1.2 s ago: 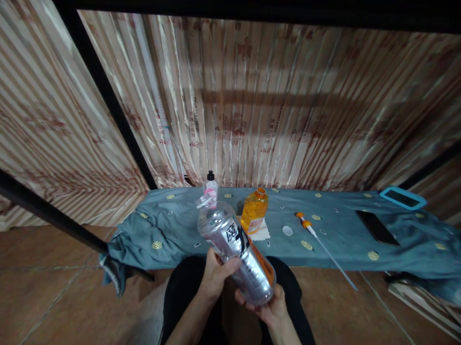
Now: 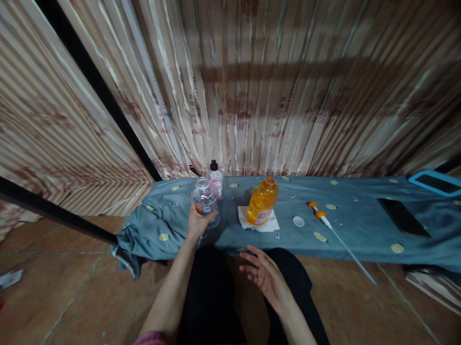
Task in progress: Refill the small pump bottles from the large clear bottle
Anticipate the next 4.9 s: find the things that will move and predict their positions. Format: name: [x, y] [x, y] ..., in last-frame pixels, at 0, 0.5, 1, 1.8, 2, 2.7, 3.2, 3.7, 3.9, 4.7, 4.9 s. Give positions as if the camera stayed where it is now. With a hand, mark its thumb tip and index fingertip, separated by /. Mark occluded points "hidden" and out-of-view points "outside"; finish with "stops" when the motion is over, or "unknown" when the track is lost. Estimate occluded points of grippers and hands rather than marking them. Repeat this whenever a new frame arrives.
orange pump head with dip tube: [320, 214] [320, 214] [321, 214] [374, 237] [378, 230] [378, 153] [280, 169] [272, 178] stops
right hand: [256, 252]/[247, 248] [289, 259]/[284, 250] [319, 216]/[326, 211] [375, 232]/[369, 234] [377, 227]/[368, 228] [359, 154]/[353, 156] [274, 174]/[273, 173] [273, 183]/[271, 175] [271, 186]/[268, 176] [270, 184]/[267, 179] [270, 185]/[267, 181]

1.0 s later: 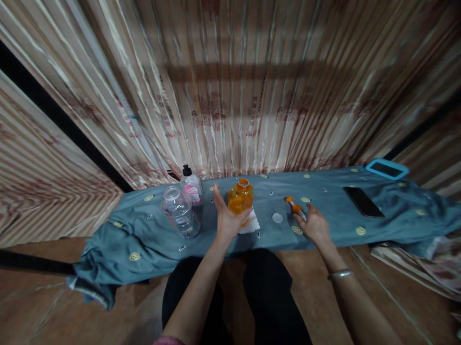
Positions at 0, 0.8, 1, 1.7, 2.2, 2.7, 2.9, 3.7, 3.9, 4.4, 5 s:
orange pump head with dip tube: [296, 209] [341, 225] [342, 219] [333, 151] [251, 171] [244, 181] [243, 181] [243, 183] stops
left hand: [251, 208]/[216, 182] [250, 208]/[229, 185] [250, 207]/[231, 186] [248, 206]/[236, 190] stops
right hand: [295, 212]/[301, 205] [341, 221]/[337, 223] [342, 216]/[335, 218] [318, 152]/[314, 154] [246, 176]/[245, 175] [246, 186]/[244, 177] [244, 188]/[242, 179] [243, 187]/[240, 182] [243, 188]/[241, 183] [240, 185]/[242, 176] [256, 184]/[255, 179]

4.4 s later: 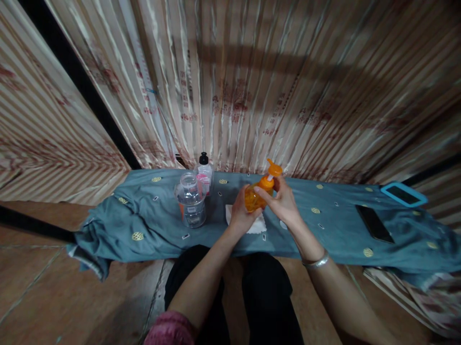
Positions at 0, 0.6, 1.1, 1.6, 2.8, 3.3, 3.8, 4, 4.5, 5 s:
right hand: [260, 184]/[262, 174] [278, 186]/[276, 180] [264, 185]/[262, 178] [261, 185]/[262, 178] [259, 187]/[263, 178] [259, 186]/[262, 179] [259, 185]/[262, 179] stops

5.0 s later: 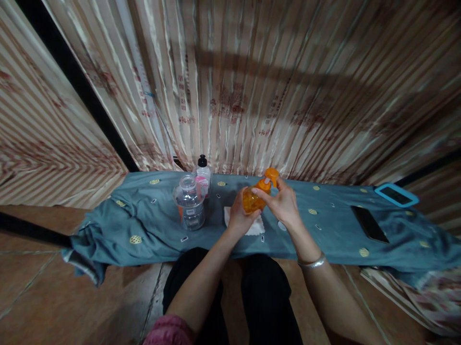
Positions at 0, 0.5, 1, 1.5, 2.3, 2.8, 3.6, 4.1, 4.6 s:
small orange pump bottle: [253, 200] [253, 201] [253, 200] [255, 199] [246, 197] [247, 200] [247, 205] stops
orange pump head with dip tube: [264, 185] [264, 184] [264, 185] [263, 184] [253, 181] [255, 182] [266, 180] stops
white paper tissue: [249, 224] [249, 224] [249, 224] [249, 224] [253, 223] [273, 218] [258, 198] [252, 192] [257, 195]

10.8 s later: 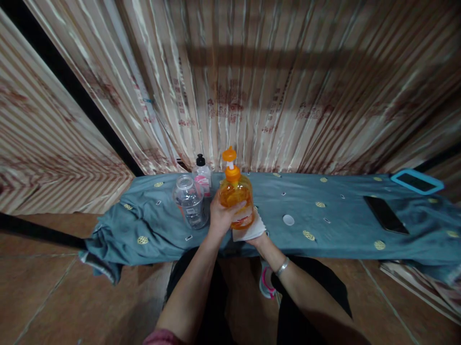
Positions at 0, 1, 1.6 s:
orange pump head with dip tube: [232, 172] [249, 179] [234, 173]
white paper tissue: [250, 228] [256, 190] [255, 219]
left hand: [246, 202]/[232, 190] [255, 208]/[243, 191] [246, 202]/[233, 189]
right hand: [242, 203]/[234, 202] [251, 171]/[246, 172] [243, 197]/[239, 196]

